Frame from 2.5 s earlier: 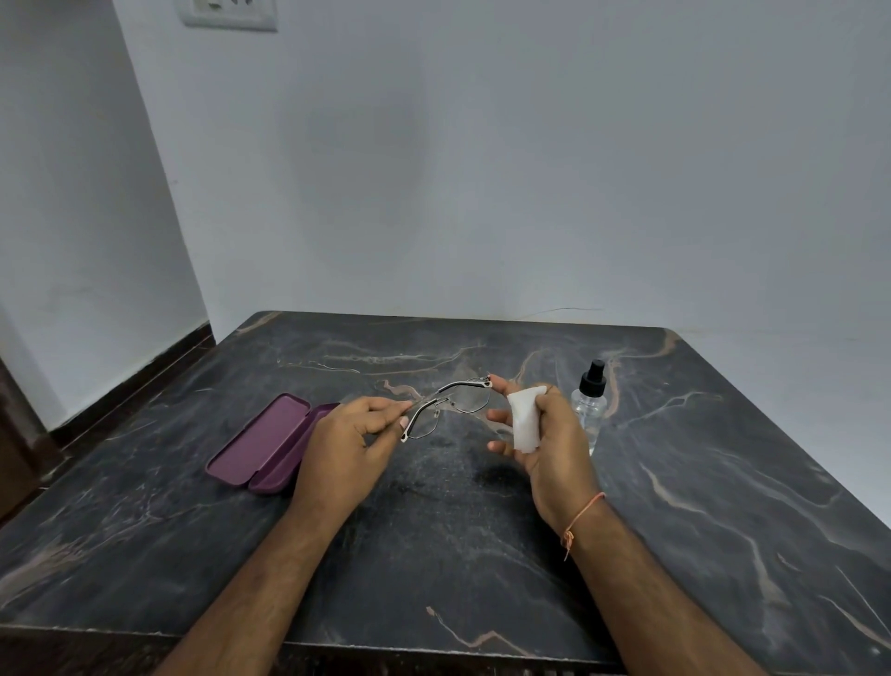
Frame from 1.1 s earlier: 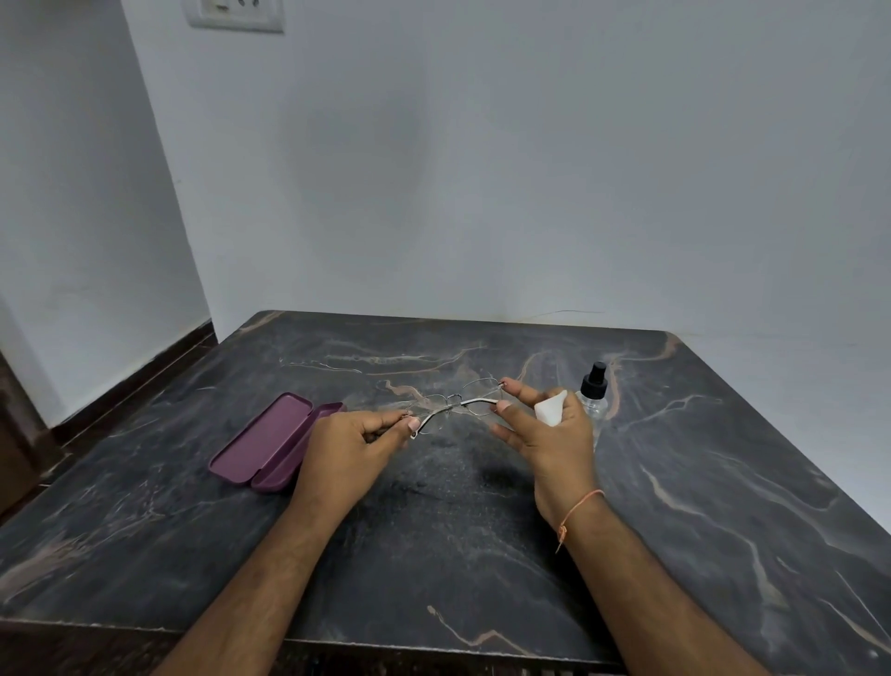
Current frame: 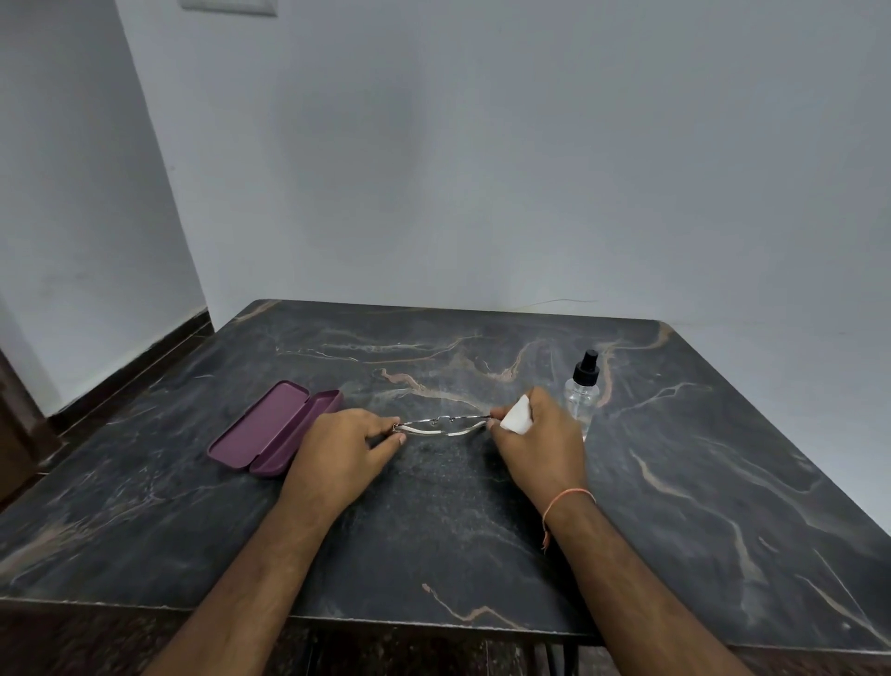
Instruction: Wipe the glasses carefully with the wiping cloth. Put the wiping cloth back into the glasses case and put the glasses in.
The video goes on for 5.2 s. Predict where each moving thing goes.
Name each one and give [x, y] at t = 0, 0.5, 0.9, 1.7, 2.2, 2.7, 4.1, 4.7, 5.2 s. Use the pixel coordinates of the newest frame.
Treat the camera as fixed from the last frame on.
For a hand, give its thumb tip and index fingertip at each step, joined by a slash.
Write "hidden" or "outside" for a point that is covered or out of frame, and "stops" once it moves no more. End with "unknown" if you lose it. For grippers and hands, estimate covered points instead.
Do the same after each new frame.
white wiping cloth: [517, 415] [521, 420] [459, 455] [436, 455] [434, 451] [429, 458] [419, 444] [316, 397] [293, 408]
left hand: [401, 431]/[398, 412] [399, 438]/[403, 416] [394, 430]/[399, 409] [424, 485]/[432, 450] [426, 480]/[430, 458] [418, 478]/[425, 462] [383, 445]/[393, 453] [264, 416]/[269, 413] [258, 431]/[259, 409]
right hand: [496, 422]/[516, 421] [489, 415]/[516, 420] [424, 478]/[452, 455] [444, 487]/[436, 435] [437, 468]/[438, 430] [430, 485]/[437, 429] [454, 469]/[473, 395] [368, 368]/[362, 306] [331, 364]/[305, 328]

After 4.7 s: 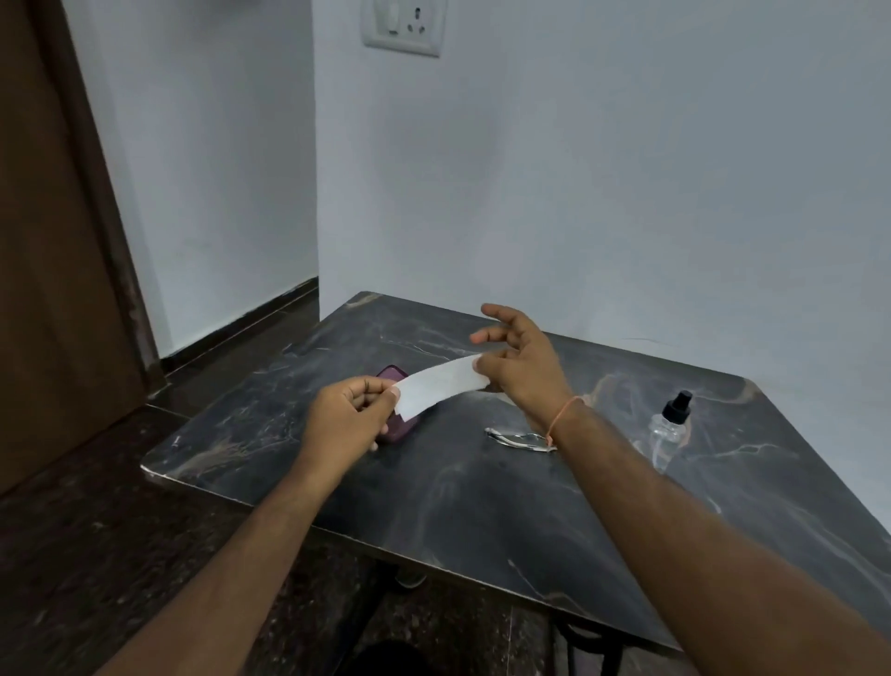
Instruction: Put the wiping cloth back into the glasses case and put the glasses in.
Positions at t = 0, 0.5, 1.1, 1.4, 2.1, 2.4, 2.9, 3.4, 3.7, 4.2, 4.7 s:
metal-framed eyeglasses: [522, 439] [522, 439] [522, 439] [522, 439] [522, 439] [518, 441] [517, 440] [528, 422] [515, 404] [466, 375] [424, 411]
white wiping cloth: [440, 383] [406, 387] [406, 412] [402, 416] [417, 424] stops
purple glasses case: [397, 406] [397, 406] [401, 403] [392, 403] [412, 407] stops
left hand: [391, 391]/[396, 389] [381, 402]/[381, 385] [380, 425]/[370, 387] [378, 410]/[349, 367] [390, 425]/[367, 379] [392, 428]/[365, 383] [391, 430]/[366, 383] [391, 430]/[366, 384] [392, 431]/[365, 384] [394, 431]/[357, 369] [395, 432]/[357, 368]
right hand: [481, 368]/[485, 315] [440, 359]/[423, 324] [436, 390]/[414, 353] [432, 408]/[428, 363] [538, 433]/[535, 434] [538, 443]/[532, 441] [538, 445]/[528, 437] [538, 435]/[532, 424] [526, 408]/[521, 406] [474, 379]/[476, 370] [430, 396]/[413, 394]

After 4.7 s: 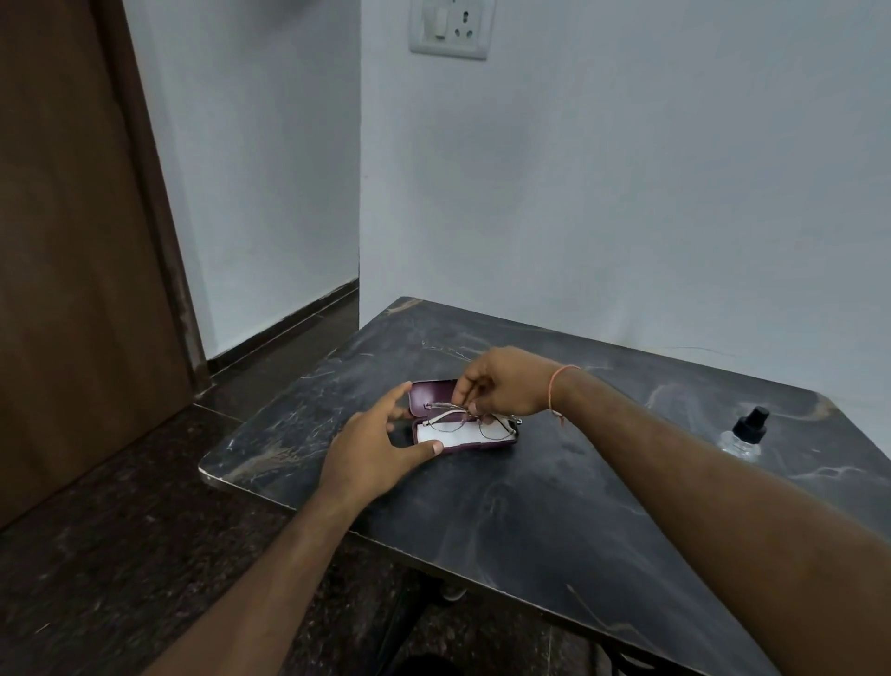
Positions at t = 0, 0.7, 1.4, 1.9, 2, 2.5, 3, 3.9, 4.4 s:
metal-framed eyeglasses: [471, 421] [470, 437] [465, 435] [475, 440] [475, 440] [475, 440] hidden hidden hidden
purple glasses case: [461, 417] [464, 421] [463, 420] [471, 419] [472, 420] [473, 432] [473, 440] [474, 440] [501, 453]
left hand: [442, 442]/[403, 376] [444, 445]/[407, 376] [445, 443]/[409, 375] [445, 449]/[413, 376] [446, 449]/[412, 376] [447, 452]/[424, 396] [446, 458]/[426, 406] [446, 444]/[434, 411] [452, 427]/[436, 408]
right hand: [478, 406]/[460, 403] [477, 417]/[456, 420] [470, 419]/[457, 415] [508, 397]/[493, 365] [505, 403]/[491, 370] [498, 415]/[488, 397] [494, 448]/[487, 427] [492, 450]/[488, 438] [518, 475]/[517, 435]

